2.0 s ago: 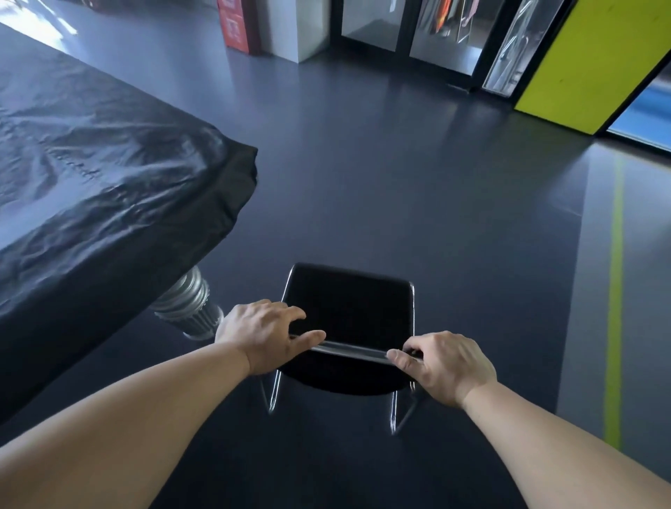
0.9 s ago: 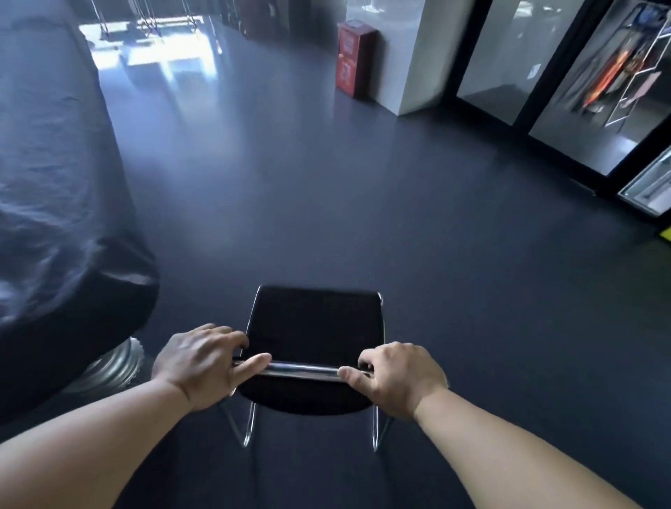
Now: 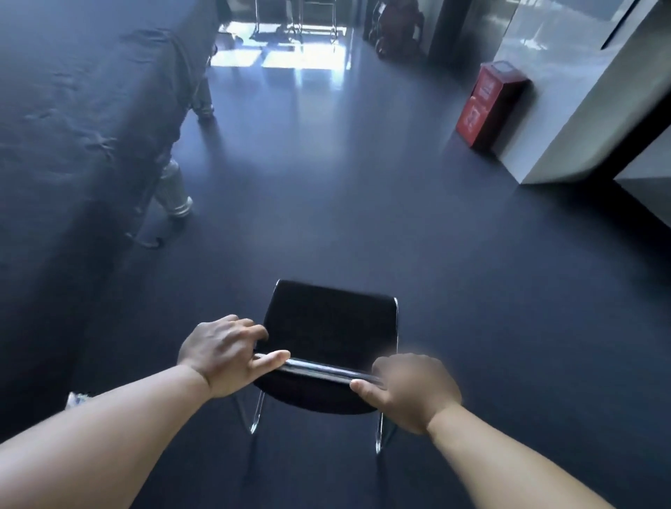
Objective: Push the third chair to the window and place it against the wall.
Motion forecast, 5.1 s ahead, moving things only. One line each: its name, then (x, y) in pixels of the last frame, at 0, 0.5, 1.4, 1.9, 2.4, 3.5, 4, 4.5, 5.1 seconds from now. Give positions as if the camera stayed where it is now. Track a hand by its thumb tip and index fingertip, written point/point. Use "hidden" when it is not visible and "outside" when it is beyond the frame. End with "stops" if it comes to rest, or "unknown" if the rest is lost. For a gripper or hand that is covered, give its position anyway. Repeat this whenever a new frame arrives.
black folding chair with chrome frame: (327, 353) (338, 230) (310, 118) (314, 78) (304, 51) (299, 7) outside outside outside
left hand: (283, 352)/(271, 334) (317, 216)/(297, 225) (296, 94)/(286, 113) (295, 57)/(285, 76) (289, 29)/(281, 47) outside/(278, 9) outside outside outside
right hand: (354, 381)/(388, 382) (364, 232)/(390, 241) (328, 114)/(345, 126) (322, 73)/(336, 85) (311, 45)/(324, 57) (302, 5)/(313, 12) outside/(301, 4) outside outside

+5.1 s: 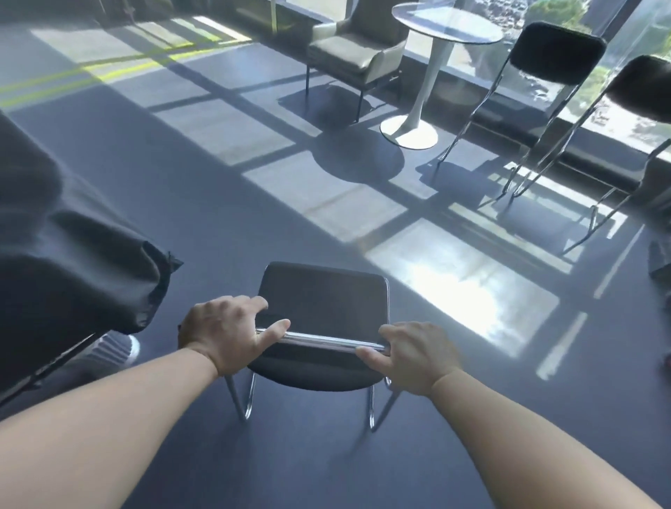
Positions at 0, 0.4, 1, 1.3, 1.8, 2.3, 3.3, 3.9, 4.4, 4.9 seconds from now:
black folding chair with chrome frame: (320, 334) (357, 277) (355, 218) (366, 192) (360, 151) (312, 112) (279, 52) (244, 21) (230, 8) outside
left hand: (283, 320)/(268, 306) (325, 266)/(302, 267) (361, 210)/(333, 223) (374, 183)/(345, 202) (353, 139)/(328, 161) (285, 95)/(268, 111) (266, 40)/(253, 58) (222, 5)/(215, 18) outside/(213, 3) outside
right hand: (360, 346)/(399, 349) (393, 279)/(419, 279) (405, 213)/(423, 214) (409, 181)/(416, 180) (388, 135)/(389, 140) (326, 107)/(342, 113) (298, 45)/(307, 57) (252, 18)/(269, 27) (247, 4)/(263, 10) outside

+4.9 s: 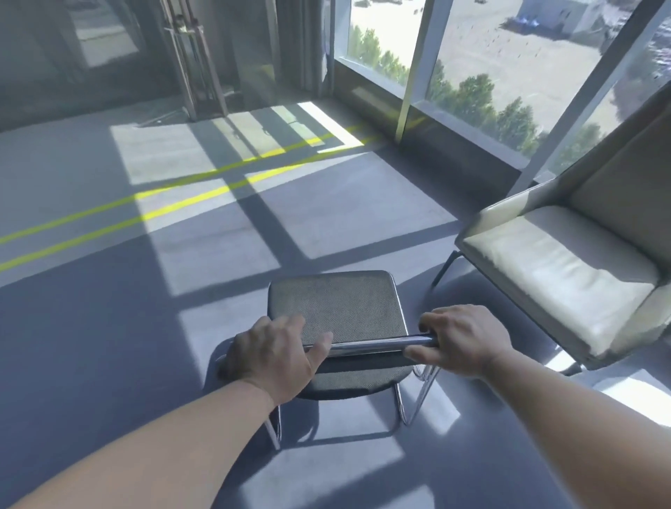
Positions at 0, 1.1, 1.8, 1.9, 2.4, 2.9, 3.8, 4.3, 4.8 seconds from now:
black folding chair with chrome frame: (339, 341) (335, 146) (384, 102) (389, 97) (420, 78) (439, 76) (446, 83) (454, 80) (469, 83)
left hand: (327, 336)/(298, 340) (318, 120)/(317, 132) (363, 76)/(361, 94) (370, 73)/(369, 90) (414, 63)/(413, 78) (435, 58)/(430, 73) (444, 68)/(440, 73) (454, 71)/(435, 83) (457, 92)/(460, 84)
right hand: (406, 351)/(429, 331) (347, 148)/(370, 168) (372, 101)/(385, 119) (378, 97)/(391, 113) (424, 84)/(436, 101) (444, 79)/(455, 97) (462, 83)/(469, 101) (485, 73)/(495, 89) (506, 73)/(509, 84)

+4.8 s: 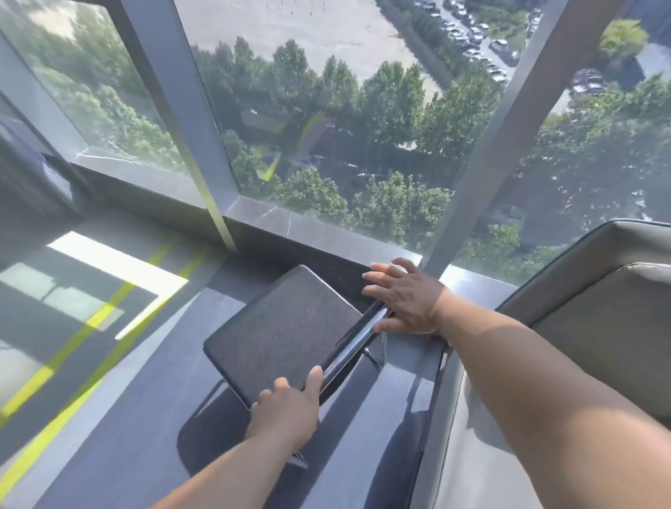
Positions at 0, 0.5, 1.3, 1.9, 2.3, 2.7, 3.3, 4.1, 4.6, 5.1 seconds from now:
black folding chair with chrome frame: (304, 352) (306, 351) (287, 360) (296, 349) (302, 326) (306, 313) (345, 292) (355, 288) (348, 289) (279, 298)
left hand: (289, 399)/(286, 349) (328, 340)/(306, 322) (388, 321)/(405, 301) (366, 246)/(356, 228) (346, 240)/(334, 239) (349, 230)/(338, 229) (360, 202)/(338, 205) (364, 206)/(345, 203) (352, 210)/(345, 187) (217, 182)/(215, 152)
right hand: (367, 324)/(372, 295) (371, 320)/(381, 279) (312, 374)/(340, 356) (365, 311)/(393, 293) (366, 296)/(382, 301) (373, 278)/(400, 275) (403, 236)/(418, 220) (410, 235)/(424, 223) (407, 239)/(426, 218) (280, 211)/(300, 187)

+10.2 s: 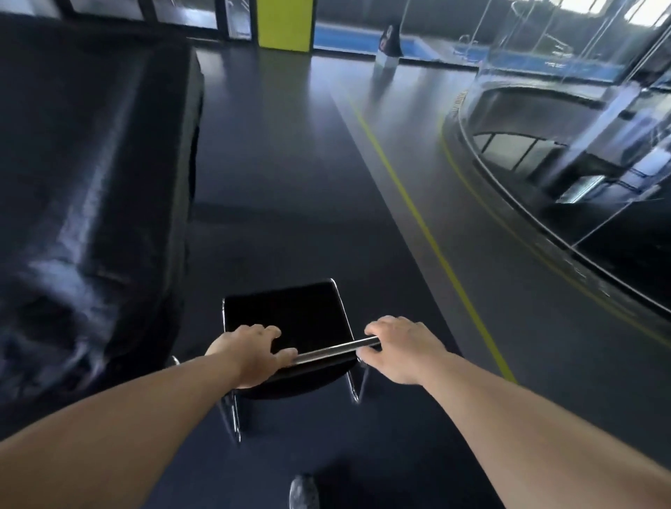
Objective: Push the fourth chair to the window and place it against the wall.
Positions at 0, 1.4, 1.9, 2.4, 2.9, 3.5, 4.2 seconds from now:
black folding chair with chrome frame: (291, 344) (292, 346) (285, 355) (286, 387) (308, 427) (327, 470) (274, 497)
left hand: (295, 346)/(279, 327) (293, 340)/(273, 365) (293, 360)/(277, 391) (325, 420)/(316, 458) (407, 466)/(416, 506) (471, 467)/(483, 492) (382, 494)/outside
right hand: (359, 345)/(366, 329) (346, 335)/(351, 346) (351, 350)/(372, 359) (383, 387)/(407, 376) (437, 398)/(433, 374) (432, 400)/(416, 373) (344, 422)/(328, 396)

